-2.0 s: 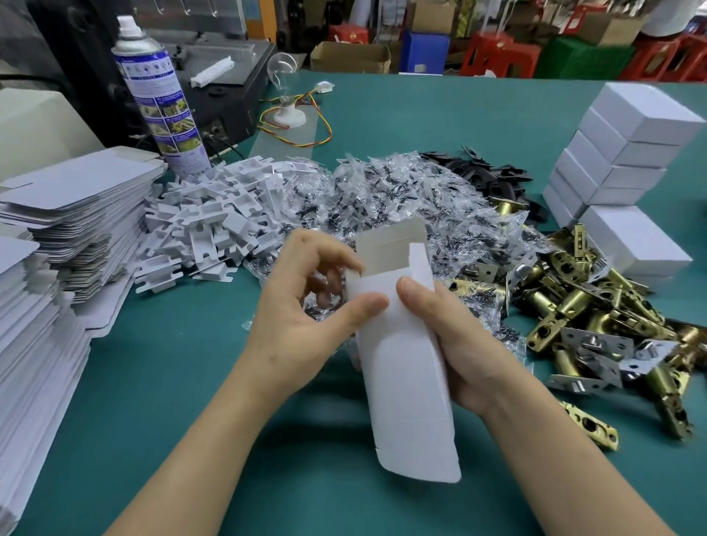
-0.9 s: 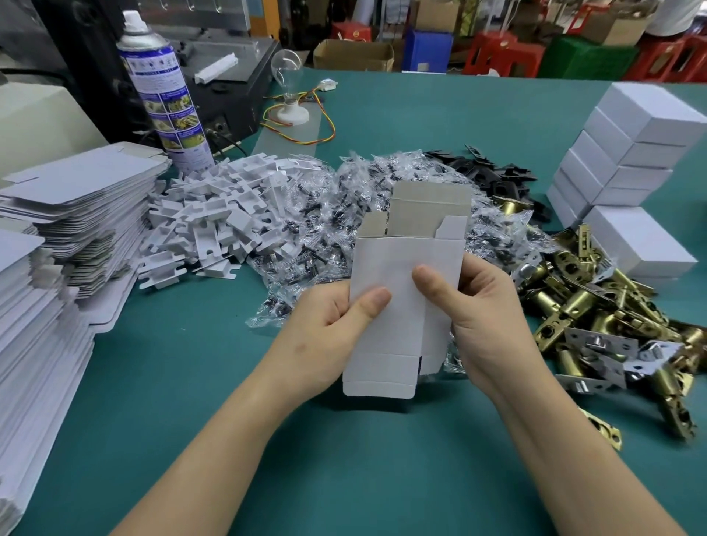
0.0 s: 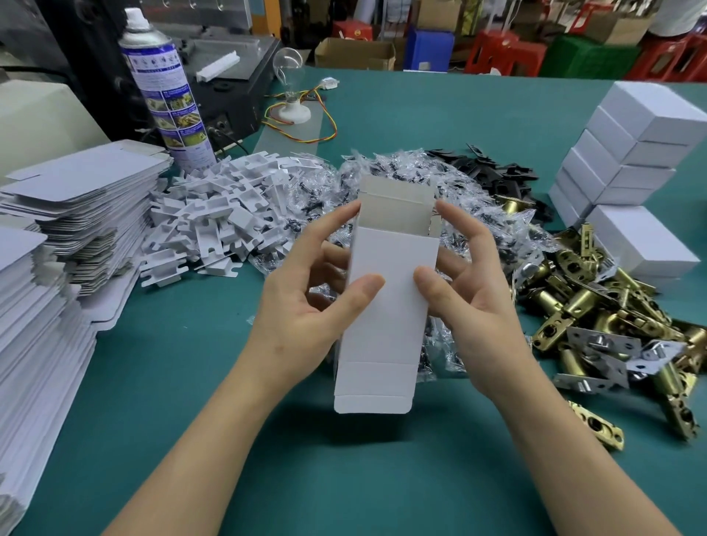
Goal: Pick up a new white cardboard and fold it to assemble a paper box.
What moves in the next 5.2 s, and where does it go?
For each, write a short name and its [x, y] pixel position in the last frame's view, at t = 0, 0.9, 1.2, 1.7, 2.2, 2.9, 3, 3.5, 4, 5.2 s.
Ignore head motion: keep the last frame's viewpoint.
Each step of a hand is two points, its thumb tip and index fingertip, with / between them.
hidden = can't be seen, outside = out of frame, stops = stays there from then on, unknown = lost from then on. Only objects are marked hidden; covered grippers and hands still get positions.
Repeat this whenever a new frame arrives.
white cardboard box: [387, 301] [391, 337] [386, 362] [385, 357] [379, 362] [379, 357] [378, 357] [380, 362] [382, 366] [379, 368]
left hand: [375, 274]/[358, 202] [374, 279]/[375, 257] [382, 283]/[397, 269] [384, 285]/[396, 284] [387, 291]/[396, 289] [387, 291]/[389, 252] [389, 294]/[393, 255] [394, 299]/[389, 258] [398, 301]/[395, 257] [396, 299]/[399, 264]
right hand: [419, 264]/[438, 207] [453, 243]/[437, 210] [459, 224]/[411, 240] [421, 283]/[399, 250] [441, 249]/[400, 269] [417, 279]/[398, 259] [416, 281]/[398, 261] [406, 278]/[398, 274] [409, 284]/[408, 284] [407, 289]/[406, 289]

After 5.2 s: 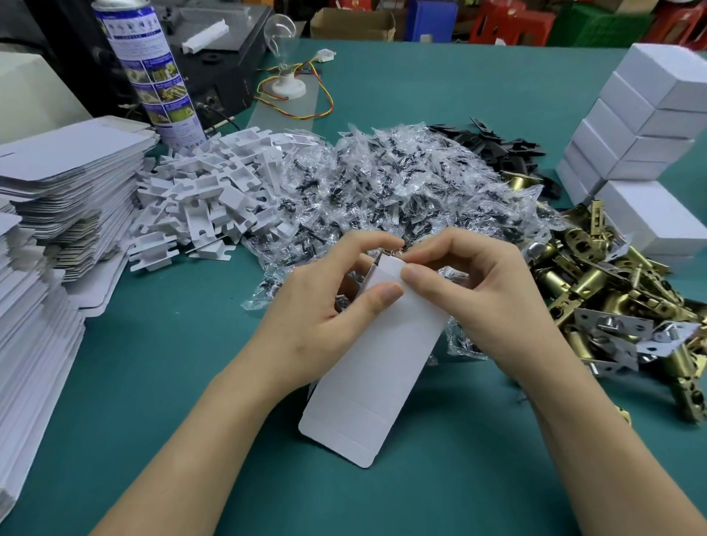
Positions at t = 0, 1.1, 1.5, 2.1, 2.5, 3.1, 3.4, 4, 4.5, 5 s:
white cardboard box: [378, 354] [375, 283] [380, 279] [391, 290] [382, 302] [383, 311] [383, 315] [382, 312] [372, 307] [421, 340]
left hand: [395, 281]/[399, 243] [413, 296]/[364, 221] [413, 299]/[359, 216] [417, 309]/[403, 239] [423, 310]/[413, 243] [422, 321]/[416, 260] [424, 331]/[408, 264] [428, 332]/[397, 239] [422, 313]/[402, 236] [366, 256]/[376, 248]
right hand: [407, 270]/[406, 270] [409, 269]/[392, 239] [423, 259]/[404, 231] [414, 254]/[408, 250] [440, 239]/[423, 238] [434, 268]/[429, 250] [424, 281]/[421, 260] [423, 283]/[428, 258] [404, 284]/[398, 248] [425, 246]/[408, 242]

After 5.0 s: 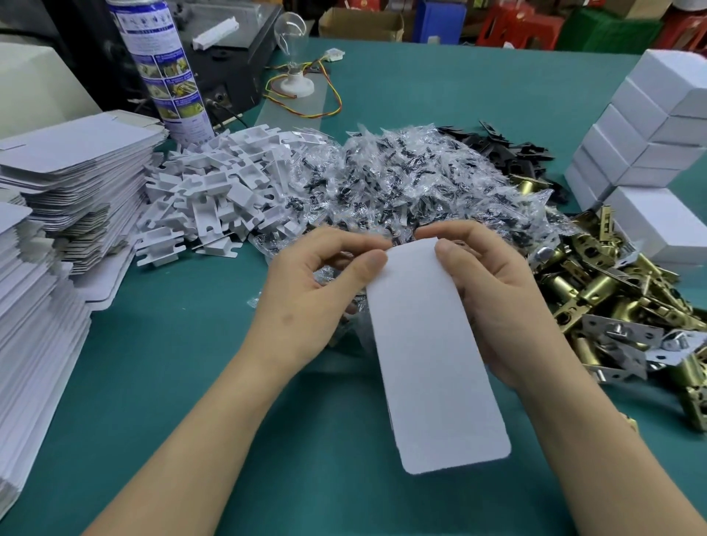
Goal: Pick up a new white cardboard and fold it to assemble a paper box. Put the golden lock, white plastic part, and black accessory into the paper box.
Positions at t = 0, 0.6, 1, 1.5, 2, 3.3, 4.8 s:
white cardboard box: [429, 343] [420, 351] [429, 358] [398, 292] [395, 265] [394, 346] [402, 342]
golden lock latch: hidden hidden hidden hidden hidden [521, 279] [440, 295]
left hand: [375, 256]/[386, 248] [371, 256]/[387, 259] [378, 260]/[389, 272] [342, 244]/[356, 267] [362, 251]/[373, 213] [412, 338]/[427, 303] [422, 368]/[455, 303]
right hand: [435, 248]/[418, 243] [430, 246]/[423, 263] [429, 252]/[422, 268] [412, 277]/[403, 220] [405, 317]/[398, 265] [511, 295]/[513, 270] [428, 313]/[437, 297]

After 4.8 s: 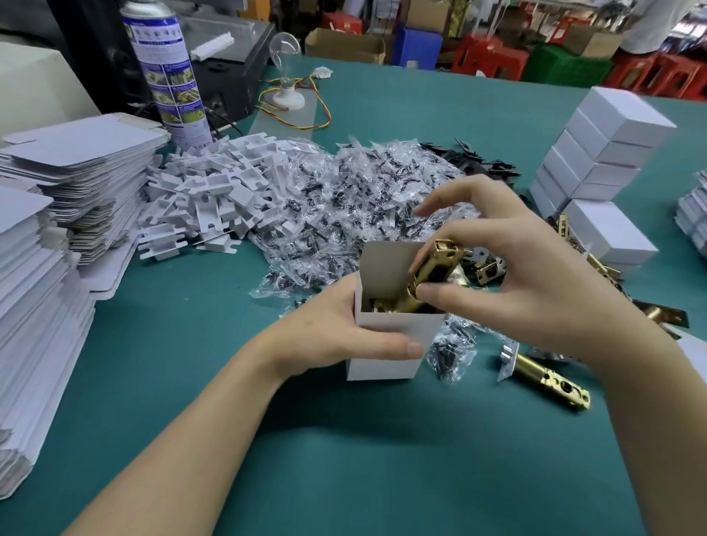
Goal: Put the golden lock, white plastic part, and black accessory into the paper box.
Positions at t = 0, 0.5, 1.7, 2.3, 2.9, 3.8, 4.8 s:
white cardboard box: [392, 326] [397, 341] stops
golden lock latch: [429, 276] [425, 316] [406, 320] stops
white plastic part: [208, 214] [208, 214] [208, 214] [218, 212] [227, 210] [333, 217] [359, 225]
left hand: [412, 344]/[440, 286] [406, 384]/[397, 347] [375, 327]/[399, 287] [262, 234]/[257, 198] [244, 236]/[256, 216] [318, 223]/[326, 199] [332, 230]/[337, 202]
right hand: [420, 289]/[425, 279] [417, 318]/[403, 319] [437, 270]/[432, 303] [416, 255]/[412, 260] [419, 256]/[413, 260] [406, 186]/[393, 166] [393, 236]/[366, 195]

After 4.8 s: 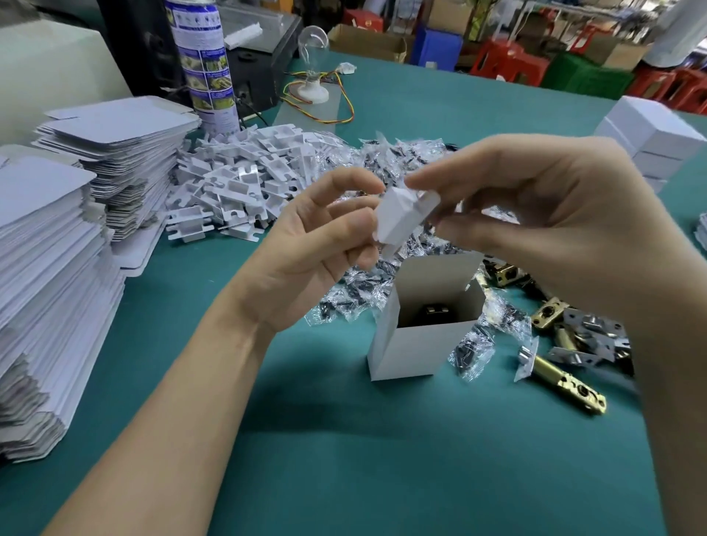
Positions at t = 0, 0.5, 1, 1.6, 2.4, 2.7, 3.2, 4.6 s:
white cardboard box: [420, 329] [420, 329] [416, 343] [422, 320] [420, 328] [426, 331] [426, 332] [417, 322]
white plastic part: [400, 216] [433, 264] [408, 322] hidden hidden [397, 333] [397, 333] hidden
black metal plate accessory: hidden hidden hidden hidden hidden hidden [512, 190] [432, 286]
left hand: [380, 217]/[383, 190] [410, 356]/[442, 251] [430, 391]/[406, 358] [423, 352]/[438, 318] [418, 365]/[418, 338] [418, 365]/[418, 338] [417, 363]/[426, 333] [419, 357]/[443, 317]
right hand: [437, 227]/[415, 185] [447, 248]/[448, 243] [416, 315]/[412, 316] [476, 157]/[482, 154] [491, 184]/[510, 187] [504, 185]/[514, 185] [500, 183]/[506, 187] [448, 281]/[424, 260]

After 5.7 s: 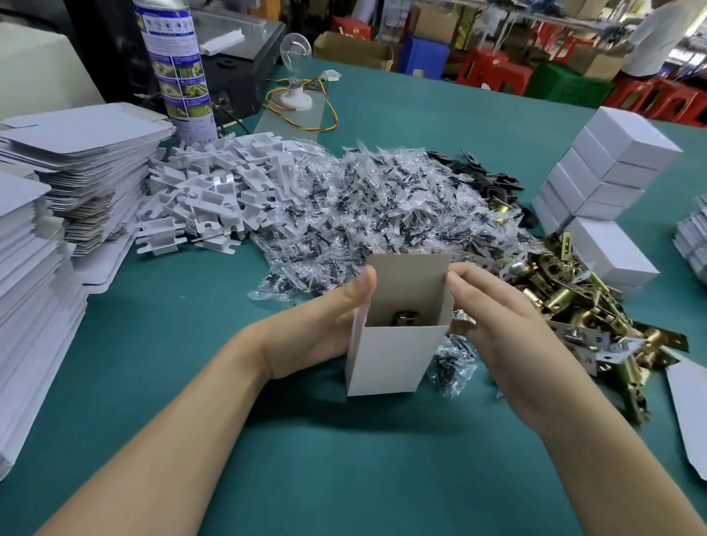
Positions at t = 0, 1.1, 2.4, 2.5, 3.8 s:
white cardboard box: [398, 337] [400, 346] [399, 344] [398, 345] [387, 352]
small clear bag of screws: hidden hidden [507, 210] [438, 267] hidden
left hand: [390, 274]/[431, 286] [421, 311]/[443, 301] [376, 323]/[423, 293] [374, 321]/[420, 294] [421, 322]/[437, 301]
right hand: [439, 279]/[423, 288] [459, 293]/[431, 283] [530, 195]/[529, 176] [458, 245]/[461, 225] [411, 336]/[399, 323]

